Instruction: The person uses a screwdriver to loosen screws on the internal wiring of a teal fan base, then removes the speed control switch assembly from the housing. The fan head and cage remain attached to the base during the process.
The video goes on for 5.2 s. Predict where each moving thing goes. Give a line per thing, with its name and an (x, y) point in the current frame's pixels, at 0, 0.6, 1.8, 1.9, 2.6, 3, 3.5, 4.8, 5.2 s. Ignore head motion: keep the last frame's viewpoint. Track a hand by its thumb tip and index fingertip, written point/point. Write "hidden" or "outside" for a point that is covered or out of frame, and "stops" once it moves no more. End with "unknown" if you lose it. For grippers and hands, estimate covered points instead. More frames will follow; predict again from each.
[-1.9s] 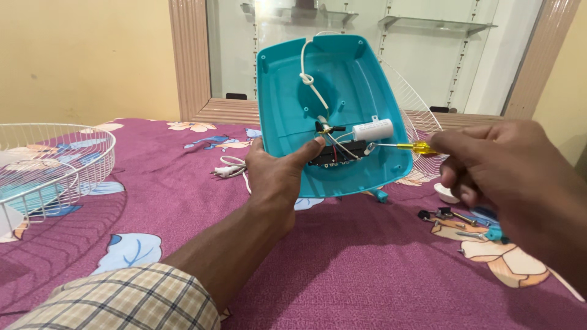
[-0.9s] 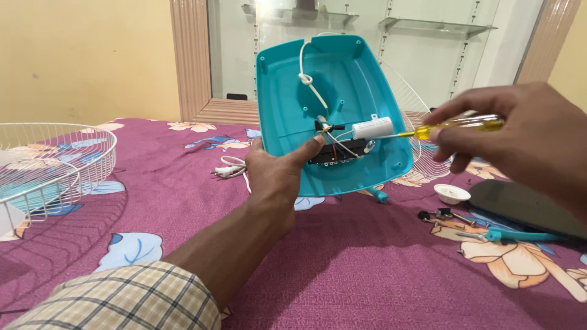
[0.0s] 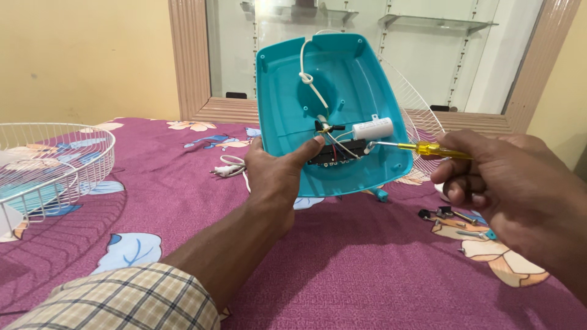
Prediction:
yellow-handled screwdriver: (431, 149) (425, 138) (435, 149) (434, 149) (425, 143) (422, 131) (429, 132) (438, 138) (429, 154)
right hand: (447, 144)/(446, 158) (428, 139)/(432, 149) (451, 132)/(452, 152) (453, 136)/(455, 156) (440, 133)/(435, 145) (431, 114)/(431, 130) (444, 115)/(441, 132) (452, 138)/(447, 144) (443, 147)/(439, 166)

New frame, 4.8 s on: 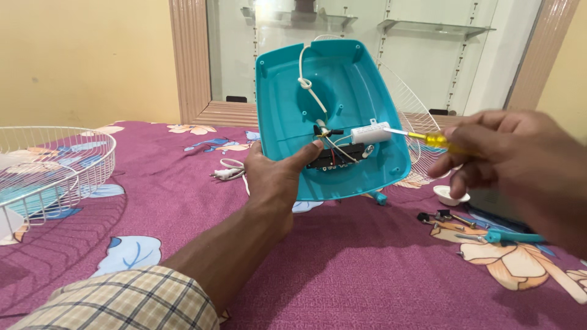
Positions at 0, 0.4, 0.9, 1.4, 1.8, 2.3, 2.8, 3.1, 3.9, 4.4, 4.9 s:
yellow-handled screwdriver: (437, 140) (429, 156) (420, 152) (425, 141) (446, 122) (430, 155) (418, 151) (416, 140) (432, 151) (394, 232) (392, 238)
right hand: (452, 140)/(446, 146) (443, 148)/(438, 167) (427, 145)/(429, 156) (432, 152)/(417, 147) (451, 143)/(440, 122) (442, 144)/(444, 167) (431, 147)/(431, 158) (424, 153)/(425, 143) (438, 157)/(419, 126) (397, 240)/(393, 235) (394, 168)/(392, 164)

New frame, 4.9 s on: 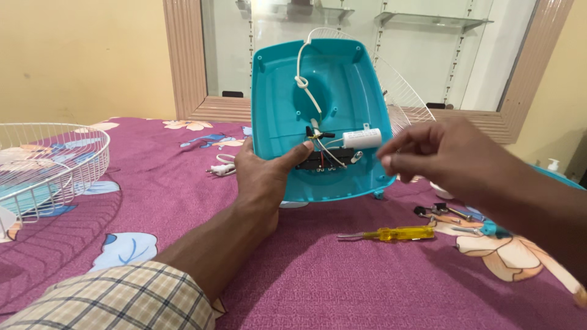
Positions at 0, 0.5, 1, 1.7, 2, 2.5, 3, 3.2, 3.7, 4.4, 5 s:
yellow-handled screwdriver: (389, 235) (389, 235) (389, 235) (389, 235) (389, 235) (389, 235) (389, 235) (389, 235) (391, 238) (367, 156) (351, 148)
small metal screw: (359, 154) (351, 152) (357, 158) (396, 164) (442, 174) hidden hidden hidden hidden hidden hidden
left hand: (311, 150)/(282, 138) (313, 151)/(284, 137) (316, 149)/(287, 136) (314, 149)/(290, 136) (314, 151)/(292, 138) (316, 151)/(291, 137) (315, 151)/(292, 135) (312, 152)/(290, 136) (311, 151)/(287, 137) (257, 121)/(297, 119) (257, 122)/(309, 131)
right hand: (391, 166)/(388, 162) (354, 151)/(372, 168) (362, 158)/(365, 156) (399, 169)/(394, 163) (456, 176)/(450, 176) (430, 210)/(432, 207) (440, 199)/(441, 192) (429, 206)/(429, 204) (404, 243)/(404, 238) (385, 159)/(377, 161) (353, 145)/(354, 142)

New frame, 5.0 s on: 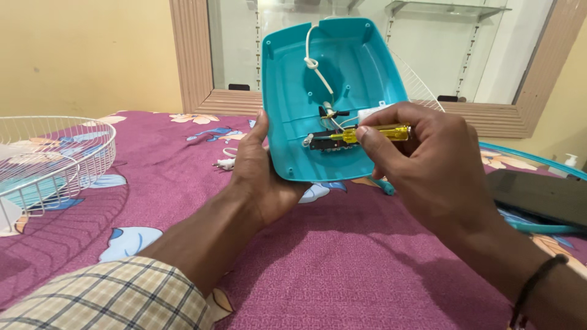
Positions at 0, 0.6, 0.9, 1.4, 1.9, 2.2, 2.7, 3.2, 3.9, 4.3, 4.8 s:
teal table fan base with attached cage: (335, 101) (345, 102) (350, 105) (352, 108) (361, 119) (358, 116) (355, 119) (356, 121) stops
yellow-handled screwdriver: (358, 136) (359, 140) (361, 141) (360, 146) (362, 147) (363, 147) (357, 143) (355, 145) (343, 161) (381, 137) (372, 159)
left hand: (259, 110)/(314, 120) (265, 108)/(320, 125) (269, 108)/(325, 124) (272, 109)/(327, 122) (284, 109)/(328, 124) (281, 107)/(327, 125) (281, 108)/(326, 124) (281, 112)/(318, 128) (283, 111)/(316, 130) (284, 107)/(323, 123) (282, 110)/(317, 128)
right hand: (361, 133)/(361, 130) (362, 140)/(363, 135) (361, 137)/(363, 136) (354, 143)/(360, 145) (350, 138)/(359, 144) (353, 134)/(363, 152) (342, 137)/(351, 144) (344, 145)/(353, 150) (361, 167)/(334, 164) (384, 153)/(381, 141) (378, 147)/(375, 172)

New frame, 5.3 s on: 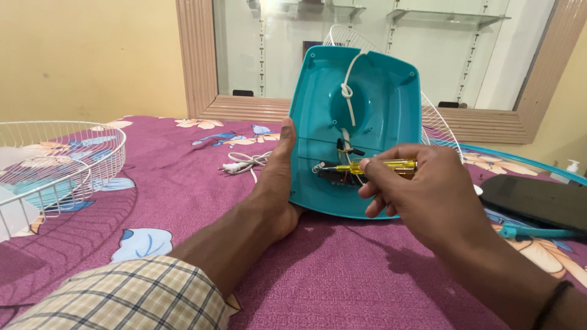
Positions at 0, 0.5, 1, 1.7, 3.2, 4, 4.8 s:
yellow-handled screwdriver: (365, 168) (350, 159) (345, 165) (371, 161) (355, 167) (361, 167) (370, 173)
right hand: (364, 158)/(367, 172) (342, 161)/(347, 153) (352, 168)/(337, 162) (374, 165)/(371, 163) (351, 171)/(350, 170) (359, 187)/(352, 170) (374, 173)/(375, 175)

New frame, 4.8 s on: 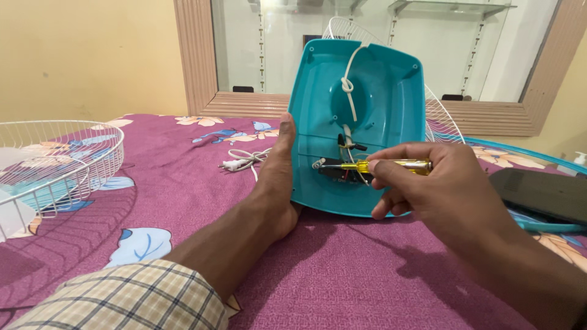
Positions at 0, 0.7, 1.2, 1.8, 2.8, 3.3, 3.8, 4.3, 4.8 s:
yellow-handled screwdriver: (371, 167) (367, 167) (364, 169) (356, 164) (370, 161) (362, 174) (378, 165) (375, 165) (369, 169)
right hand: (375, 167)/(376, 169) (370, 166)/(366, 168) (366, 161)/(370, 179) (349, 156)/(356, 176) (375, 157)/(374, 163) (369, 172)/(366, 168) (390, 148)/(386, 173) (381, 172)/(379, 172) (370, 176)/(366, 168)

